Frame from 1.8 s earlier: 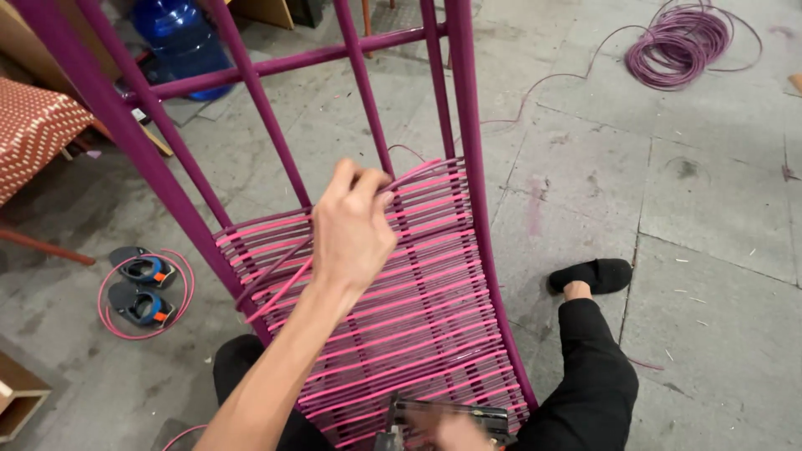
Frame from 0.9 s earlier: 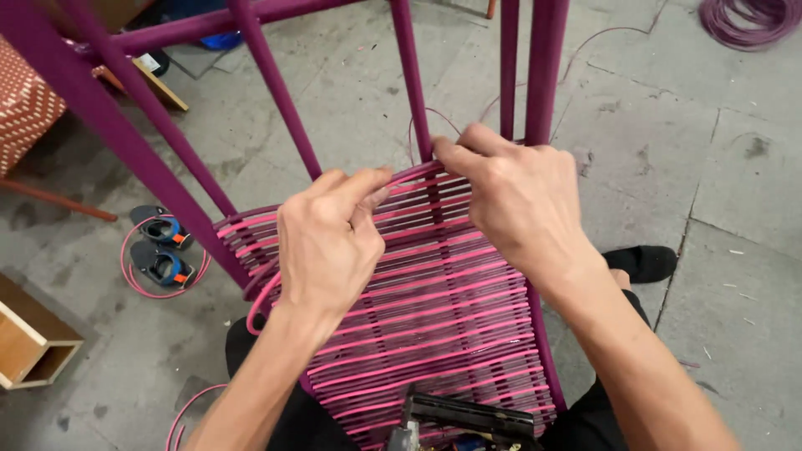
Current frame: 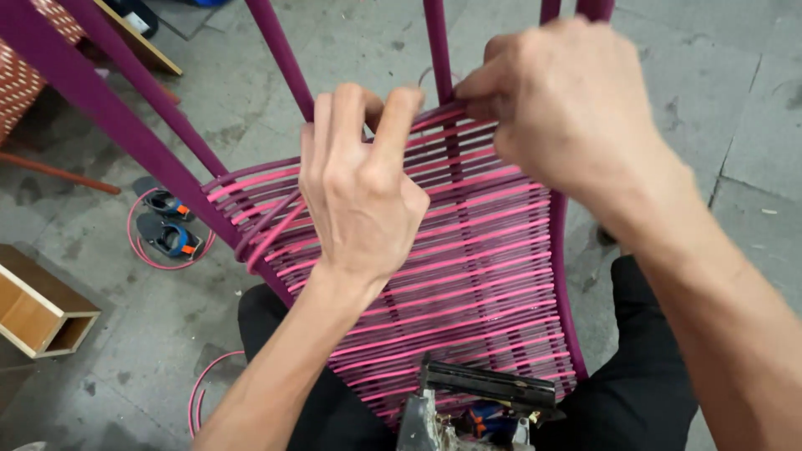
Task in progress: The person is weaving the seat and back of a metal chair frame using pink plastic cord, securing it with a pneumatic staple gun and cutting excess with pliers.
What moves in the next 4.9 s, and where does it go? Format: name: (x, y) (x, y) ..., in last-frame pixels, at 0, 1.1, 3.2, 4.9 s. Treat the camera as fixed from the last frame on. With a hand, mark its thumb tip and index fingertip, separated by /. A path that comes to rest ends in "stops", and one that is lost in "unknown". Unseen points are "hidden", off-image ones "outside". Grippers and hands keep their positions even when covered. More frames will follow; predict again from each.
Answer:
pneumatic staple gun: (466, 411) (468, 409) (563, 288) hidden
pink and purple plastic cord strands: (407, 121) (384, 148) (359, 150) (269, 215)
left hand: (390, 153)/(407, 112) (411, 123)/(398, 142) (403, 131)/(375, 154) (280, 220)/(264, 220)
right hand: (507, 107)/(464, 89) outside/(446, 445) (482, 404)/(486, 384) unknown

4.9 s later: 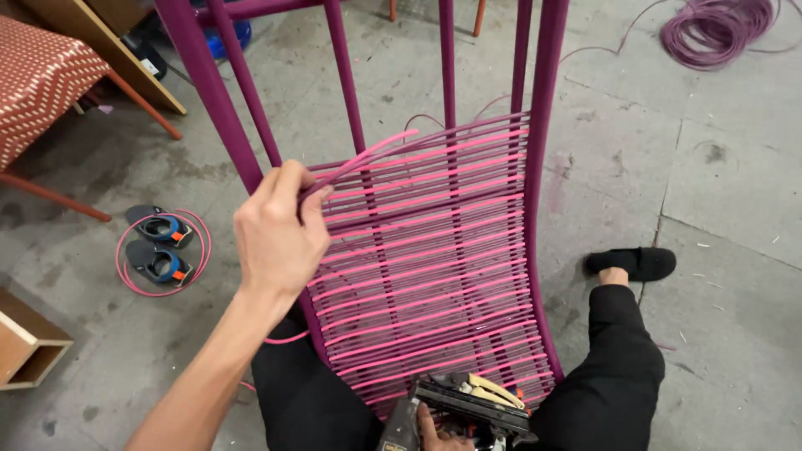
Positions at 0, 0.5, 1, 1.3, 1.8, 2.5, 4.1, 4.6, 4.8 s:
pneumatic staple gun: hidden (452, 402) (452, 402) (452, 402) (452, 402) (452, 402) hidden (518, 297) (504, 288)
pink and purple plastic cord strands: (320, 184) (370, 155) (361, 141) (360, 142) (341, 150) (339, 160) (307, 163) (311, 164) (316, 159)
left hand: (328, 189)/(316, 187) (378, 159)/(363, 155) (335, 157)/(355, 140) (342, 155)/(359, 137) (342, 166)/(353, 143) (351, 140)/(344, 156) stops

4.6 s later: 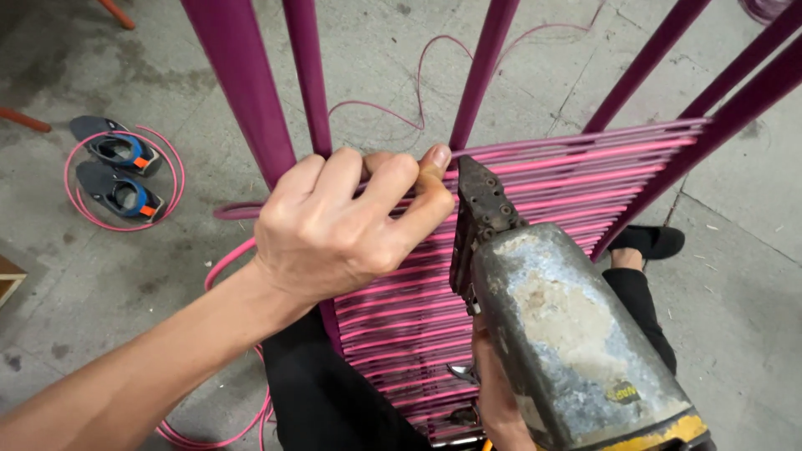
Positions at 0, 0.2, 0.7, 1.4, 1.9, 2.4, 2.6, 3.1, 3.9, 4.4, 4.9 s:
pneumatic staple gun: (558, 323) (552, 319) (498, 339) (446, 430) outside (457, 444) (457, 444) (457, 444) (457, 444) hidden hidden
pink and purple plastic cord strands: (357, 188) (366, 181) (354, 213) (345, 239) (246, 291) (296, 215) (259, 248) (230, 217) (168, 285) (157, 283) (221, 241)
left hand: (437, 152)/(400, 190) (441, 148)/(407, 182) (421, 187)/(431, 185) (343, 246)/(313, 259) (246, 302)/(225, 303) (312, 220)/(286, 220) (295, 247)/(232, 254) (204, 235)/(212, 171) (169, 303)/(232, 199) (151, 284)/(211, 246) (221, 241)/(192, 247)
right hand: (463, 428)/(476, 402) (477, 341)/(491, 317) (470, 379)/(482, 348) (449, 444)/(442, 412) outside/(440, 411) (412, 202)/(366, 174) (408, 181)/(360, 162) (416, 191)/(371, 168) (419, 196)/(349, 147) (406, 200)/(346, 154) (351, 231)/(322, 190)

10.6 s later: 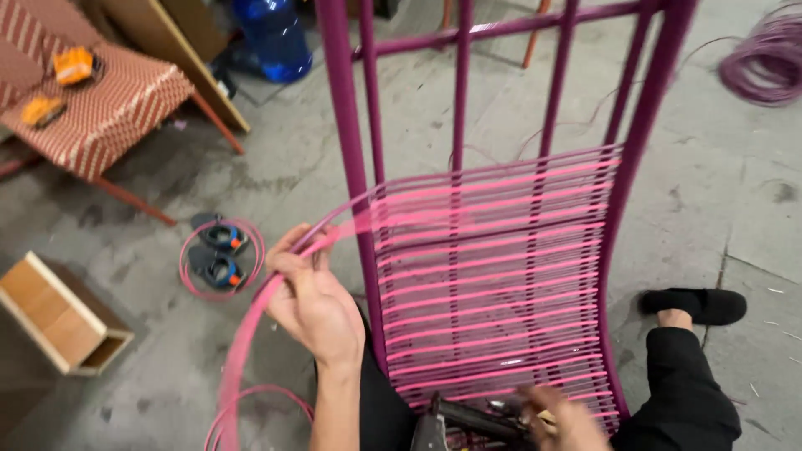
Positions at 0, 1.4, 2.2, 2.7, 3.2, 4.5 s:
cream-handled cutting pliers: hidden (407, 288) (387, 235) (481, 313) (518, 381) outside
pink and purple plastic cord strands: (294, 257) (273, 238) (280, 226) (278, 241) (329, 235) (399, 393)
left hand: (282, 256)/(305, 243) (313, 204)/(332, 211) (322, 192)/(337, 203) (301, 205)/(320, 199) (372, 194)/(352, 176) (401, 362)/(428, 371)

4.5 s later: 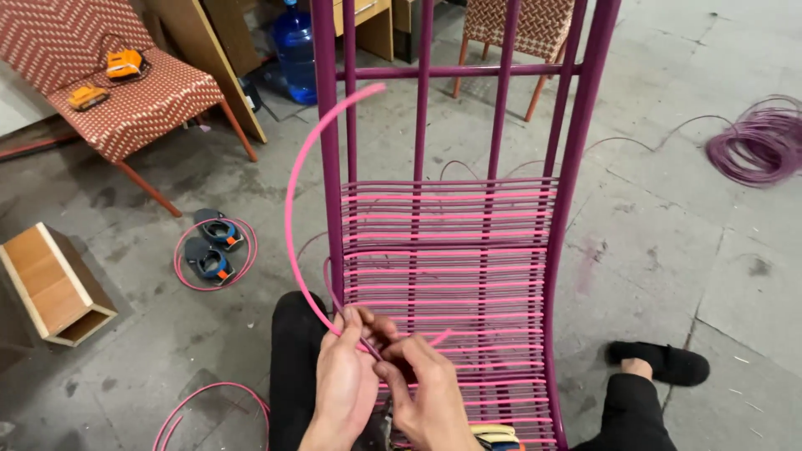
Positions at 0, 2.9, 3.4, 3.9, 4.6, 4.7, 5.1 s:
pink and purple plastic cord strands: (341, 332) hidden (470, 367) (445, 348) (356, 353) (342, 353) (449, 344)

